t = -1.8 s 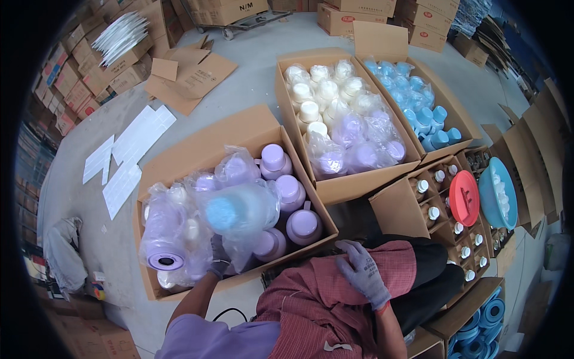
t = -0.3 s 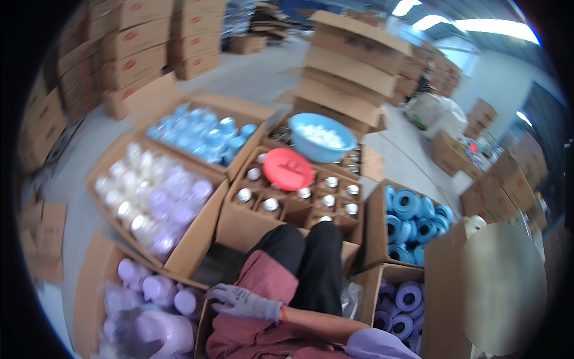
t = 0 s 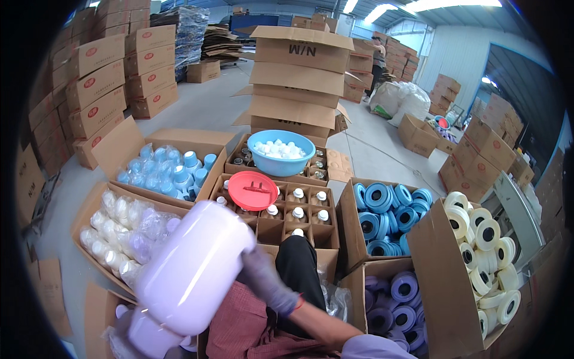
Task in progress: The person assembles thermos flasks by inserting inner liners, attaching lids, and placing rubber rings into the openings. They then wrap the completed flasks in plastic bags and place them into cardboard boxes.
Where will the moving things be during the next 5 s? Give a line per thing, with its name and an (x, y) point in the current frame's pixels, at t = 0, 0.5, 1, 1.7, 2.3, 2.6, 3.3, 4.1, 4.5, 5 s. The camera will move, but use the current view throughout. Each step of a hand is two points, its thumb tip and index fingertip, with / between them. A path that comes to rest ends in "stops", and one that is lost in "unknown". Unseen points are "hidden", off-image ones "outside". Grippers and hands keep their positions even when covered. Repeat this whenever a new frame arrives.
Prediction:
purple thermos shell with handle: (194, 267) (266, 292) hidden hidden (271, 310) (253, 320) (233, 286) (276, 300) (282, 300) (286, 300)
purple cup cap: (152, 334) (241, 205) (247, 197) (254, 195) (261, 192) stops
silver glass liner: (297, 236) (297, 236) (301, 241) (298, 193) (239, 236) (201, 291) (272, 271) (275, 270) (279, 271) (285, 270)
left hand: (159, 340)/(129, 310) (241, 215)/(227, 190) (244, 208)/(244, 194) (251, 181)/(275, 186) (196, 215)/(208, 190) (204, 302)/(200, 282) (229, 303)/(226, 290) (267, 272)/(268, 269) (271, 272)/(273, 270) (279, 277)/(280, 269)
right hand: (243, 252)/(238, 233) (288, 310)/(289, 290) (298, 250)/(299, 235) (318, 210)/(333, 188) (312, 278)/(309, 251) outside/(316, 321) (258, 285)/(269, 242) (375, 311)/(382, 303) (420, 318)/(429, 312) (374, 328)/(376, 319)

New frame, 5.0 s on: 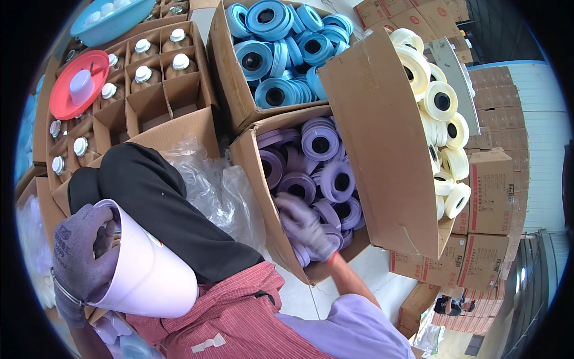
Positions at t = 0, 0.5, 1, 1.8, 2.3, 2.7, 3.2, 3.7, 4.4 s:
purple thermos shell with handle: (146, 267) (140, 268) (141, 279) (141, 279) (141, 279) (141, 279) (135, 268) (187, 241) (153, 290)
silver glass liner: (109, 237) (103, 237) (103, 277) (103, 277) (103, 277) (103, 277) hidden hidden hidden
purple round base with black center: hidden hidden (252, 120) (40, 151) (32, 176) (82, 243) (102, 241) (204, 244) (199, 239)
left hand: (116, 239)/(109, 225) (112, 236)/(106, 220) (117, 220)/(90, 177) unknown
right hand: (292, 211)/(291, 196) (315, 206)/(325, 197) (293, 121)/(293, 92) (38, 173)/(42, 121) (33, 158)/(33, 143) (101, 167)/(96, 164) (106, 193)/(100, 205) (213, 279)/(207, 239) (195, 229)/(154, 163)

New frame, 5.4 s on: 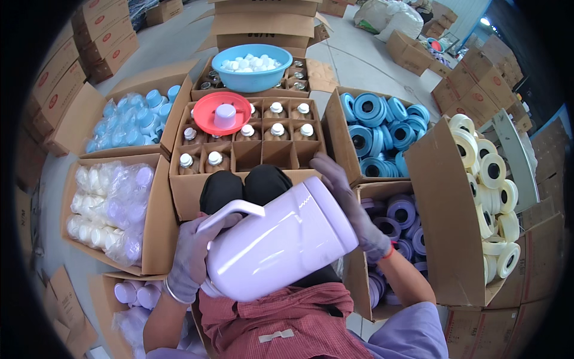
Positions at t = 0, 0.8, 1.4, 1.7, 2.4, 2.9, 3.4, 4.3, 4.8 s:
purple thermos shell with handle: (276, 244) (231, 189) (199, 254) (194, 245) (195, 226) (200, 235) (213, 254) (211, 216) (170, 171)
purple cup cap: (225, 116) (225, 116) (225, 116) (269, 161) (274, 161) (274, 161) (274, 161) (265, 168) (258, 174)
purple round base with black center: (331, 215) (289, 173) (219, 240) (212, 236) (231, 208) (248, 217) (267, 241) (175, 163) (112, 170)
red plastic dish: (222, 113) (222, 113) (234, 125) (286, 162) (280, 152) stops
red two-pronged wrench: hidden hidden (233, 116) (277, 155) (274, 119) (262, 183) (283, 257) (281, 149) (280, 145)
left hand: (227, 235)/(238, 226) (189, 210)/(192, 195) (153, 252)/(165, 246) (153, 236)/(165, 235) (167, 214)/(177, 213) (189, 200)/(202, 203) (203, 216)/(210, 219) (186, 247)/(196, 234) (186, 220)/(192, 215)
right hand: (326, 201)/(311, 174) (286, 140)/(274, 136) (258, 149)/(257, 147) (315, 182)/(311, 180) (273, 110)/(270, 118) (256, 193)/(245, 187) (277, 251)/(267, 240) (274, 175)/(269, 154) (260, 181)/(258, 154)

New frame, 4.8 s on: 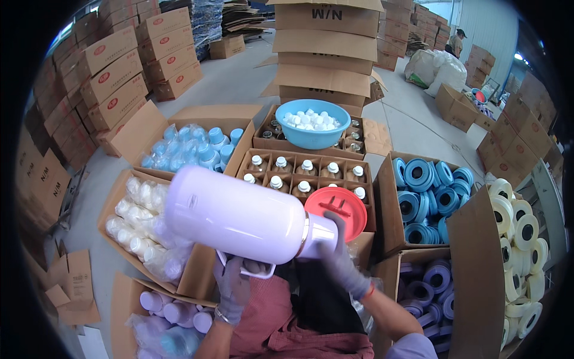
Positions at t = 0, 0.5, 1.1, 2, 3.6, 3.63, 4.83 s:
purple thermos shell with handle: (240, 218) (299, 312) (293, 303) (293, 303) (184, 205) (178, 191) (224, 179)
purple cup cap: (319, 236) (300, 261) (291, 252) (291, 252) (139, 217) (134, 208) hidden
purple round base with black center: (179, 199) hidden hidden hidden (238, 189) (227, 176) hidden
clear plastic bag: hidden hidden (349, 277) (313, 191) (190, 222) (180, 209) (230, 184)
left hand: (241, 260)/(248, 256) (258, 316)/(271, 310) (269, 228)/(277, 215) (284, 180)/(293, 178) (193, 265)/(195, 260) (187, 241)/(189, 238) (210, 184)/(212, 180)
right hand: (318, 241)/(320, 216) (299, 258)/(302, 247) (353, 253)/(355, 255) (351, 198)/(355, 173) (246, 202)/(246, 197) (240, 189)/(238, 183) (224, 172)/(222, 172)

